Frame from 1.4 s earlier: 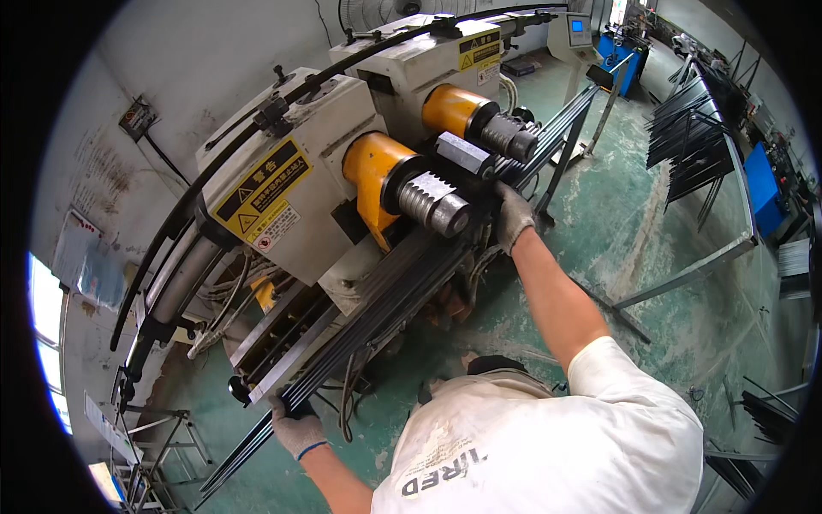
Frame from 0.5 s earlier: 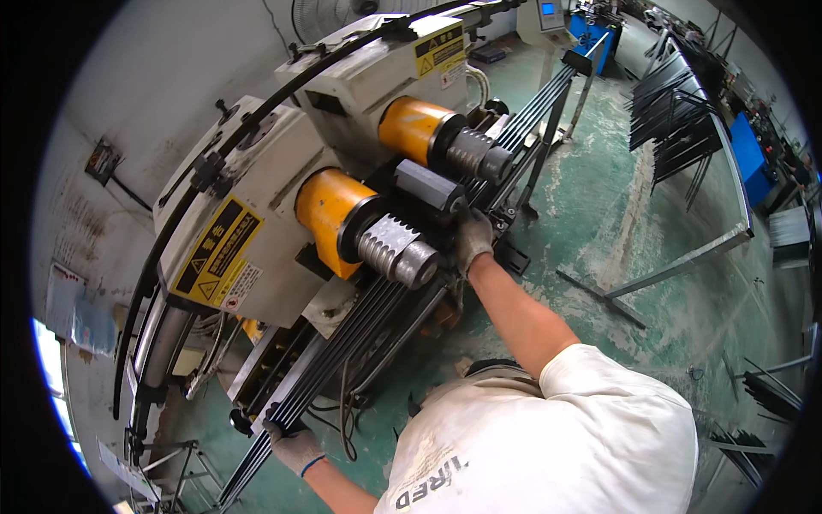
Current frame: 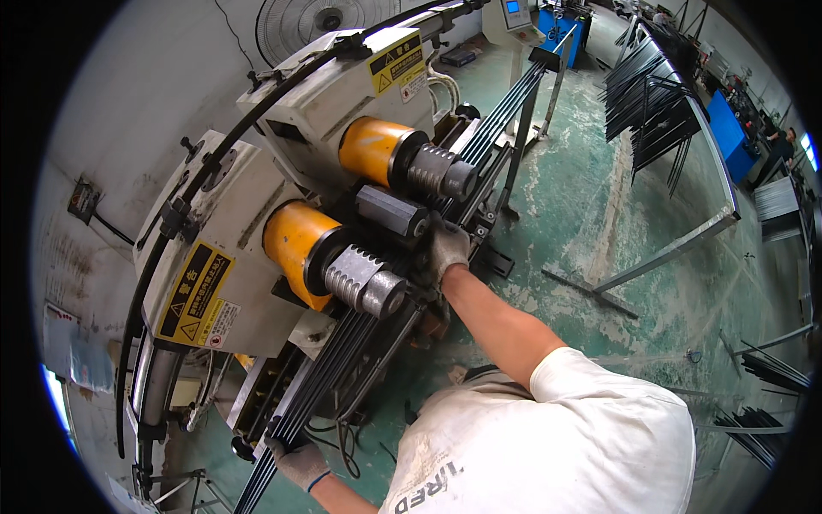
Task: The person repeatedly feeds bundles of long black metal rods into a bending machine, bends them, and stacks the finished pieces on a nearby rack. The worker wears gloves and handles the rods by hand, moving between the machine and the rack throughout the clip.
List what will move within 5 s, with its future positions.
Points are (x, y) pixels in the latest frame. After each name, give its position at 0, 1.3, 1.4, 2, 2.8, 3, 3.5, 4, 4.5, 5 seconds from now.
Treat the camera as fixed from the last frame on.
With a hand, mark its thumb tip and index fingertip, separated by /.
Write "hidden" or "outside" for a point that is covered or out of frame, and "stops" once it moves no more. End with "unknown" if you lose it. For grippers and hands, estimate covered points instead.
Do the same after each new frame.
bundle of black metal rods: (408, 261) (350, 344) (348, 351) (328, 369) (372, 320) (396, 295) (419, 323) (384, 311) (394, 254) (391, 253)
left hand: (263, 438)/(265, 425) outside outside outside outside/(232, 510) outside (322, 453)/(326, 439) (291, 446)/(294, 426) (267, 468)/(262, 440) (228, 465)/(231, 449)
right hand: (431, 212)/(422, 223) (478, 288)/(484, 295) (479, 310)/(486, 314) (462, 321)/(465, 323) (486, 333)/(490, 337) (466, 343)/(476, 343) (467, 306)/(472, 306) (463, 273)/(462, 263) (437, 196)/(427, 205) (426, 200)/(418, 201)

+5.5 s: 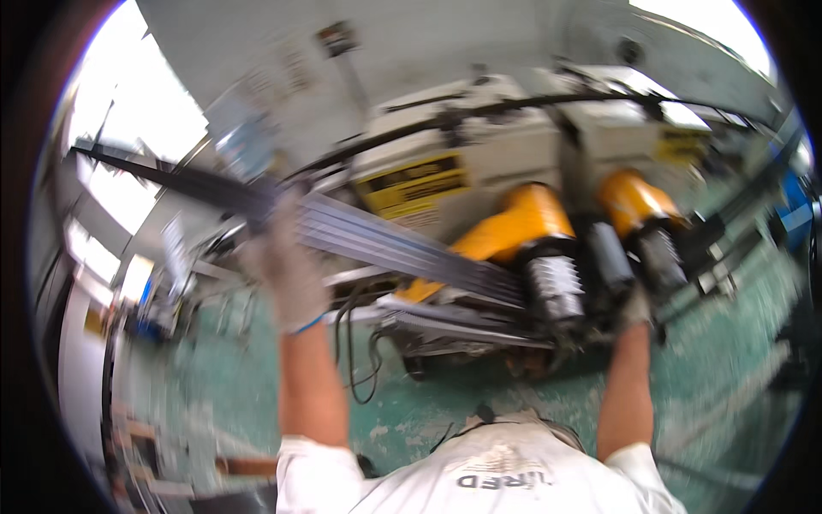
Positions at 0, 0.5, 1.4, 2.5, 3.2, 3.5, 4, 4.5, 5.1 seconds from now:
bundle of black metal rods: (501, 285) (644, 291) (624, 291) (613, 300) (594, 299) (589, 295) (618, 313) (472, 497) hidden
left hand: (287, 192)/(295, 182) (547, 119)/(491, 69) (574, 119)/(520, 59) (541, 106)/(549, 78) (464, 148)/(508, 134) (469, 148)/(503, 116) (530, 150)/(527, 120) outside unknown
right hand: (634, 270)/(619, 271) (638, 259)/(631, 270) (635, 262)/(628, 266) (631, 276)/(630, 275) (614, 278)/(612, 267) (614, 274)/(611, 265) (629, 288)/(617, 283) (491, 369)/(494, 347) outside

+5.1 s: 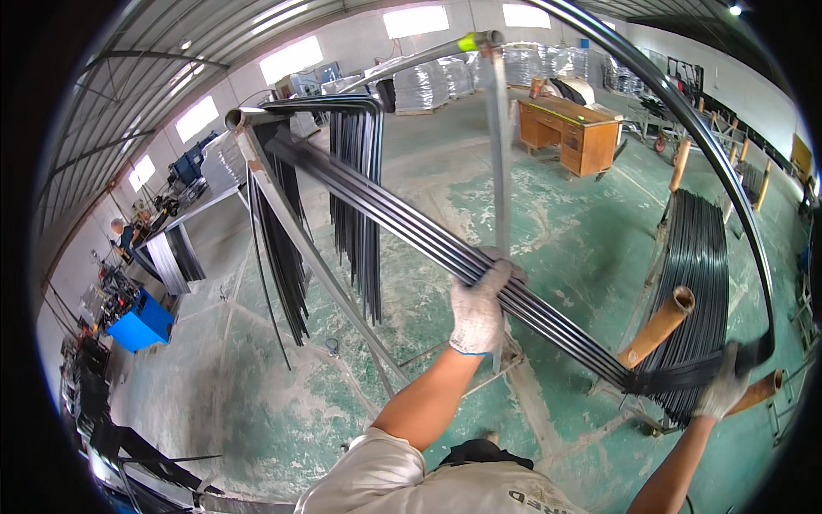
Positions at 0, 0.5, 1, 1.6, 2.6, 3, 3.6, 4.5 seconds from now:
bundle of black metal rods: (668, 378) (437, 172) (387, 129) hidden hidden hidden hidden hidden
bundle of black metal rods: hidden hidden hidden hidden hidden (684, 319) (683, 320) (675, 370)
left hand: (505, 264)/(498, 253) (339, 216)/(346, 210) (371, 230)/(382, 222) (669, 270)/(667, 266) (690, 291)/(687, 293) (691, 291)/(688, 294) (693, 291)/(689, 294) (679, 376)/(686, 370)
right hand: (735, 343)/(734, 346) (413, 49)/(429, 45) (391, 190)/(396, 160) (648, 394)/(665, 398) (649, 386)/(652, 391) (651, 383)/(649, 389) (651, 385)/(651, 387) (629, 466)/(620, 481)

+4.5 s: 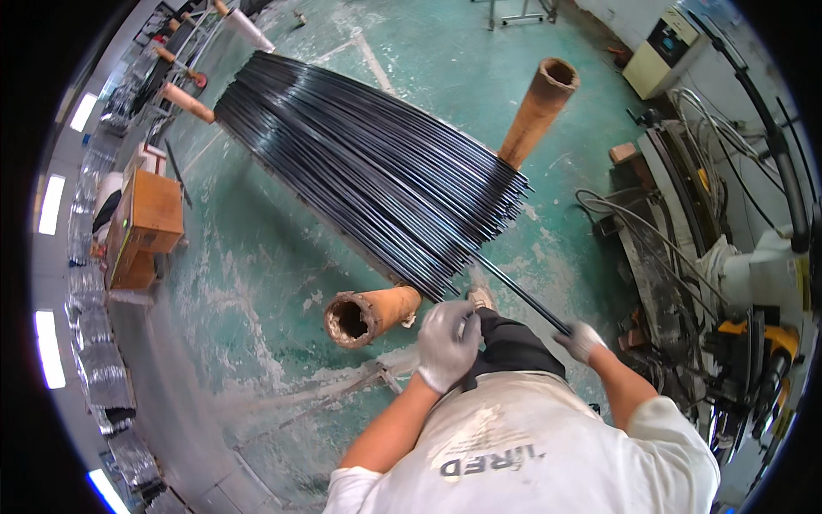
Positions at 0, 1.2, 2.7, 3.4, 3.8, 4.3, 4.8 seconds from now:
bundle of black metal rods: (437, 229) (730, 358) (746, 340) (733, 342) (754, 341) (736, 319) (739, 312)
left hand: (473, 317)/(468, 305) (748, 241)/(744, 231) (734, 199)/(736, 205) (745, 237)/(744, 241) (747, 222)/(746, 225) (676, 97)/(676, 92) (680, 96)/(679, 93)
right hand: (554, 337)/(565, 337) (711, 411)/(714, 403) (746, 396)/(741, 393) (712, 416)/(704, 413) (699, 402)/(693, 399) (662, 406)/(658, 405) (662, 413)/(658, 411)

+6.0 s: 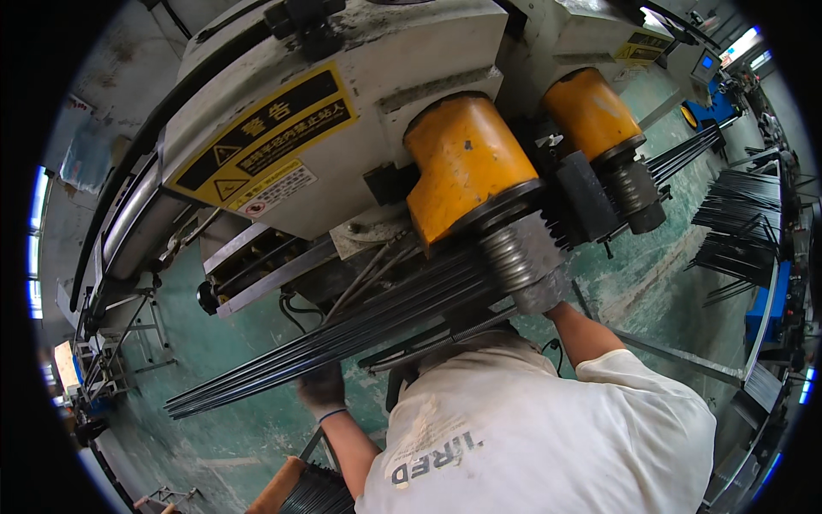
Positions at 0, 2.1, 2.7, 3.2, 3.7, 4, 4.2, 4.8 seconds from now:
bundle of black metal rods: (462, 276) (608, 246) (588, 247) (584, 245) (581, 246) (578, 244) (585, 244) (577, 248)
right hand: (520, 275)/(522, 281) (583, 176)/(581, 159) (578, 176)/(575, 157) (576, 177)/(575, 155) (574, 177)/(573, 157) (574, 175)/(572, 154) (575, 175)/(573, 160) (551, 194)/(552, 185)

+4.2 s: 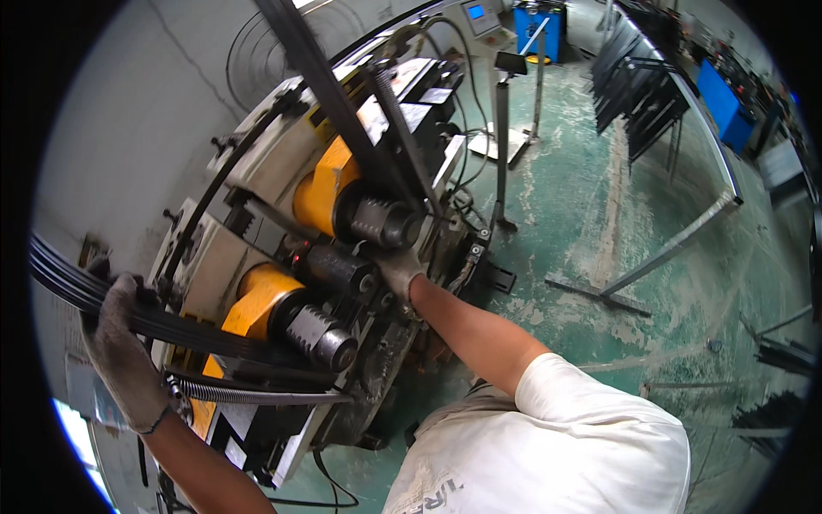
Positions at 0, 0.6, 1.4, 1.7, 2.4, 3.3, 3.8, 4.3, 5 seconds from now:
bundle of black metal rods: (362, 302) (371, 305) (387, 298) (385, 310) outside hidden hidden hidden hidden
left hand: (123, 278)/(118, 271) (146, 271)/(135, 263) (152, 288)/(149, 292) (153, 326)/(152, 330) unknown
right hand: (363, 249)/(362, 238) (394, 264)/(393, 255) (384, 248)/(382, 253) (377, 252)/(371, 261) outside unknown

